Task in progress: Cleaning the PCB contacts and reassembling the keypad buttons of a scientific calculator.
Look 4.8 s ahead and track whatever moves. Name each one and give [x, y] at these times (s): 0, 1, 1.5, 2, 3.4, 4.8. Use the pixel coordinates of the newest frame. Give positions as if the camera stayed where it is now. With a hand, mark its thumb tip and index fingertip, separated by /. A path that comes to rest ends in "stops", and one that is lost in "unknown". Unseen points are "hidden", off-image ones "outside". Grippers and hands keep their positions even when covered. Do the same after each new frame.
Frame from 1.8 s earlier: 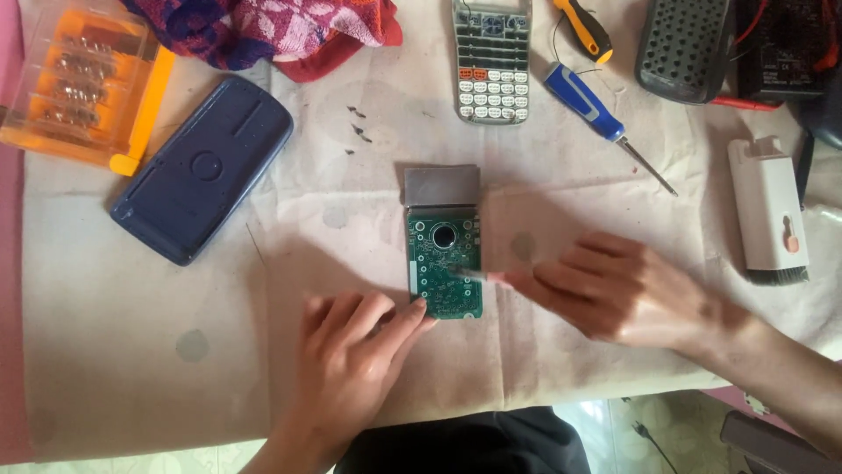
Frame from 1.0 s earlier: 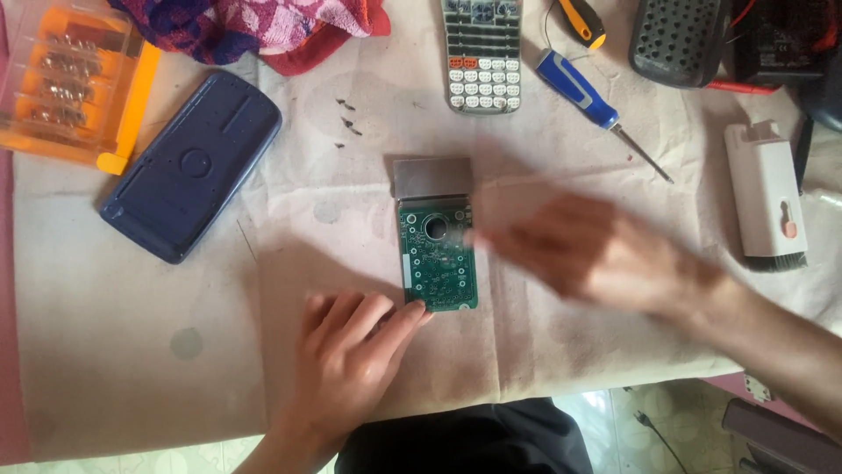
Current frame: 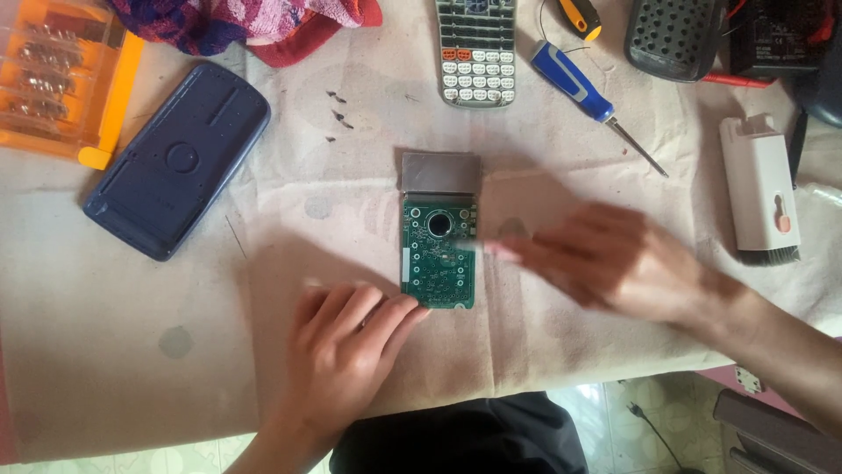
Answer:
pink cleaning brush pen: [513, 252] [514, 208] [513, 220] [512, 247] [454, 240] [564, 136]
left hand: [424, 306]/[406, 309] [441, 305]/[417, 261] [442, 303]/[416, 259] [441, 305]/[416, 260] [443, 303]/[369, 227] [433, 311]/[375, 196]
right hand: [542, 249]/[507, 243] [520, 204]/[498, 197] [518, 226]/[510, 217] [515, 263]/[513, 239] [552, 225]/[437, 226] [548, 147]/[537, 156]

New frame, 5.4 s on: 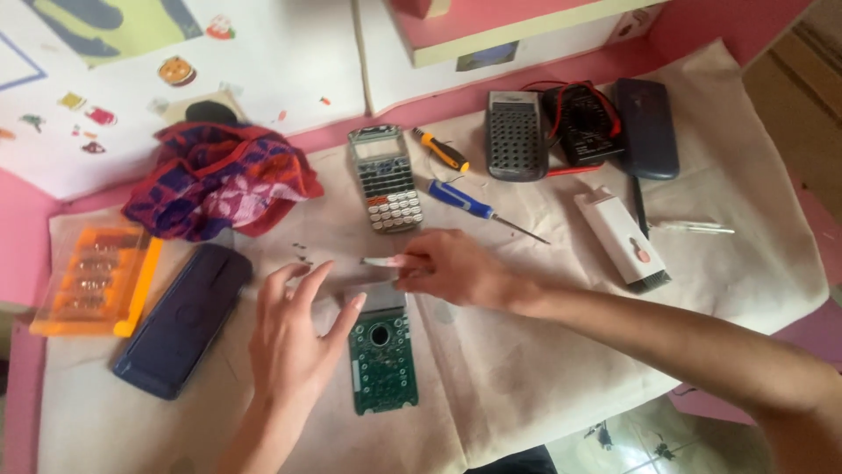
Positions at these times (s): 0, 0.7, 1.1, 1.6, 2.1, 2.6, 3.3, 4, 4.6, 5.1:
green circuit board with attached display: [382, 349] [492, 191] [522, 124] [514, 137] [502, 147] stops
pink cleaning brush pen: [412, 263] [569, 96] [587, 57] [538, 89] [531, 168] [493, 252] [422, 237] [446, 283] [465, 282] [465, 282]
calculator front case with keypad: [385, 179] [385, 179] [385, 179] [385, 179] [385, 179] [385, 179] [378, 191] [357, 245] [344, 379] [341, 381]
small black battery: [375, 132] hidden hidden hidden hidden hidden [367, 144] [349, 193] [324, 314] [317, 317]
left hand: [357, 300]/[332, 266] [466, 155]/[447, 204] [517, 112]/[504, 128] [491, 112]/[476, 109] [172, 380]/[86, 331] [181, 373]/[148, 349] [370, 187]/[351, 179] [341, 253]/[326, 241] [314, 405]/[314, 389] [310, 334]/[298, 316]
right hand: [398, 285]/[421, 281] [533, 130]/[537, 138] [558, 69]/[578, 77] [521, 95]/[548, 94] [514, 193]/[504, 157] [491, 275]/[469, 250] [402, 250]/[401, 219] [417, 264]/[421, 304] [398, 321]/[383, 300] [311, 332]/[301, 323]

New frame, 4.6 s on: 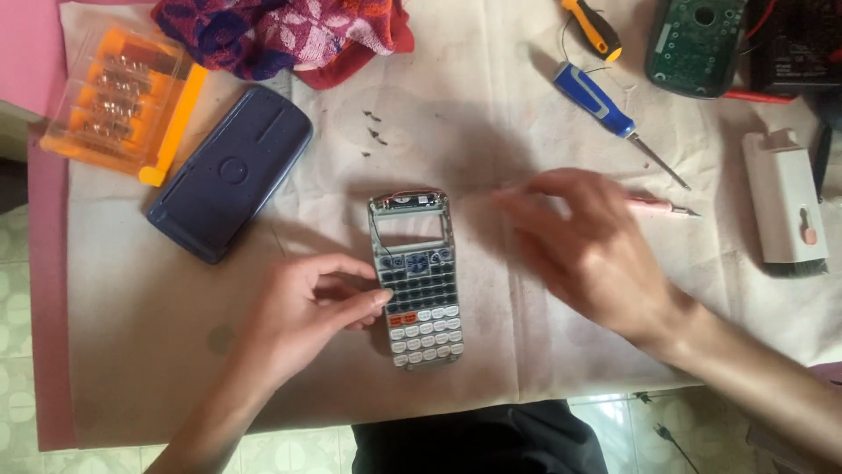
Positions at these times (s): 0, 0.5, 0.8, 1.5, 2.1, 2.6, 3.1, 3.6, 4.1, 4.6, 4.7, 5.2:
pink cleaning brush pen: [645, 204] [645, 204] [645, 204] [645, 204] [645, 204] [645, 204] [645, 204] [632, 205] [621, 205] [622, 213] [600, 203] [516, 62]
small black battery: [410, 200] [411, 202] [400, 202] [420, 167] [439, 133] [465, 125] [470, 121] [511, 136] [551, 119] stops
left hand: [386, 300]/[383, 281] [389, 219]/[378, 195] [390, 220]/[370, 200] [390, 221]/[325, 227] [389, 226]/[373, 205] [380, 194]/[369, 176] [393, 214]/[388, 193] [375, 192]/[365, 194] [363, 193]/[337, 248] [290, 185]/[343, 147] [291, 182]/[338, 141] [389, 223]/[371, 192]
right hand: [512, 232]/[502, 202] [398, 218]/[389, 206] [388, 219]/[371, 205] [407, 211]/[380, 223] [423, 147]/[391, 115] [460, 111]/[473, 102] [486, 128]/[479, 111] [522, 140]/[529, 127] [644, 215]/[639, 183] [637, 243]/[633, 222] [620, 246]/[599, 176] [530, 40]/[523, 40]

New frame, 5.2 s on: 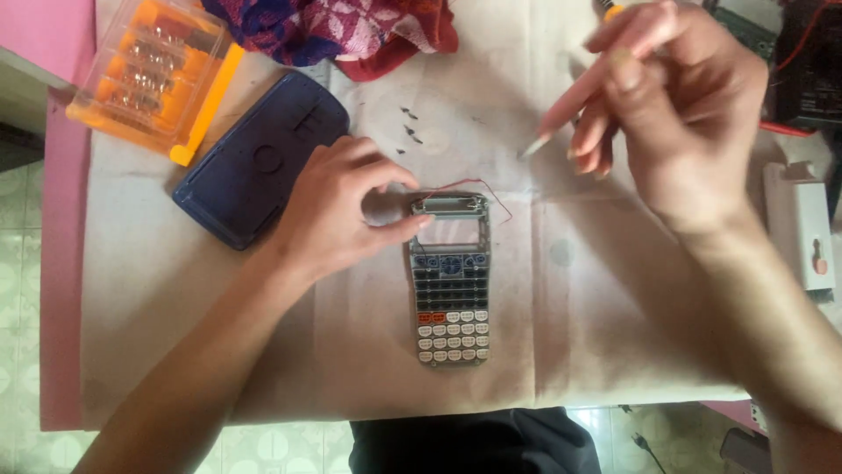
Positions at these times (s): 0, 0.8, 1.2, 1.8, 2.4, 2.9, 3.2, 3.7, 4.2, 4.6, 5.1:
pink cleaning brush pen: [599, 79] [504, 165] [502, 181] [545, 176] [548, 146] [564, 159] [544, 171] [570, 165] [538, 173] [549, 173] [581, 155]
calculator front case with keypad: [450, 279] [449, 281] [451, 283] [458, 273] [473, 270] [479, 275] [480, 273] [478, 269] stops
left hand: [425, 223]/[410, 191] [432, 219]/[415, 199] [431, 221]/[412, 202] [436, 208]/[425, 193] [459, 199]/[445, 191] [461, 204]/[447, 197] [459, 211]/[444, 191] [458, 209]/[450, 187] [456, 211]/[440, 185] [458, 210]/[445, 185] [459, 209]/[450, 181]
right hand: [618, 59]/[599, 56] [502, 173]/[513, 188] [484, 198]/[458, 187] [531, 180]/[512, 176] [509, 154]/[524, 153] [527, 155]/[536, 166] [508, 174]/[516, 175] [532, 155]/[547, 166] [502, 166]/[516, 166] [515, 164]/[523, 173] [541, 141]/[547, 147]

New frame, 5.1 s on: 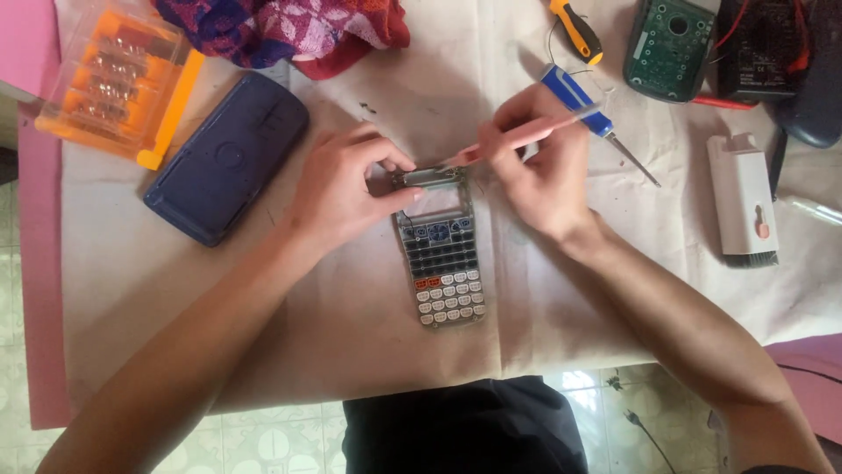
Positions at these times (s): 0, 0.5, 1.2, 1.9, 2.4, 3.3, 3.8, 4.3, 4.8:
pink cleaning brush pen: [522, 136] [510, 133] [591, 95] [595, 85] [507, 133] [514, 142] stops
left hand: [420, 194]/[409, 169] [416, 195]/[413, 172] [420, 189]/[415, 164] [415, 181]/[420, 160] [416, 182]/[422, 161] [418, 203]/[425, 159] [397, 218]/[410, 217] [394, 220]/[407, 211] [393, 223]/[405, 214]
right hand: [485, 124]/[491, 130] [468, 134]/[476, 138] [562, 83]/[542, 109] [588, 53]/[561, 96] [486, 134]/[502, 159] [467, 180]/[475, 168] [467, 189]/[475, 172] stops

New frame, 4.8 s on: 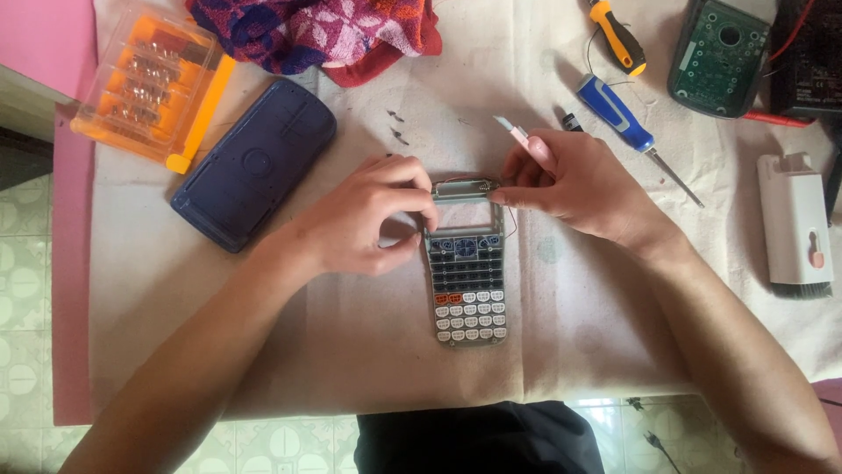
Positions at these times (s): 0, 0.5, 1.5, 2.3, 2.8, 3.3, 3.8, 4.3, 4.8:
pink cleaning brush pen: [542, 154] [545, 162] [544, 177] [551, 175] [547, 171] [583, 98] [563, 131] [619, 105] [629, 94]
left hand: [417, 237]/[430, 229] [422, 233]/[427, 234] [420, 225]/[421, 212] [429, 195]/[440, 178] [424, 188]/[437, 176] [428, 207]/[442, 197] [435, 245]/[431, 237] [478, 292]/[479, 255] [489, 283]/[482, 246]
right hand: [499, 203]/[505, 184] [504, 220]/[509, 195] [511, 223]/[512, 195] [526, 192]/[514, 189] [531, 183]/[523, 192] [566, 100]/[545, 116] [528, 133]/[533, 166] [629, 82]/[576, 133] [642, 61]/[596, 128]

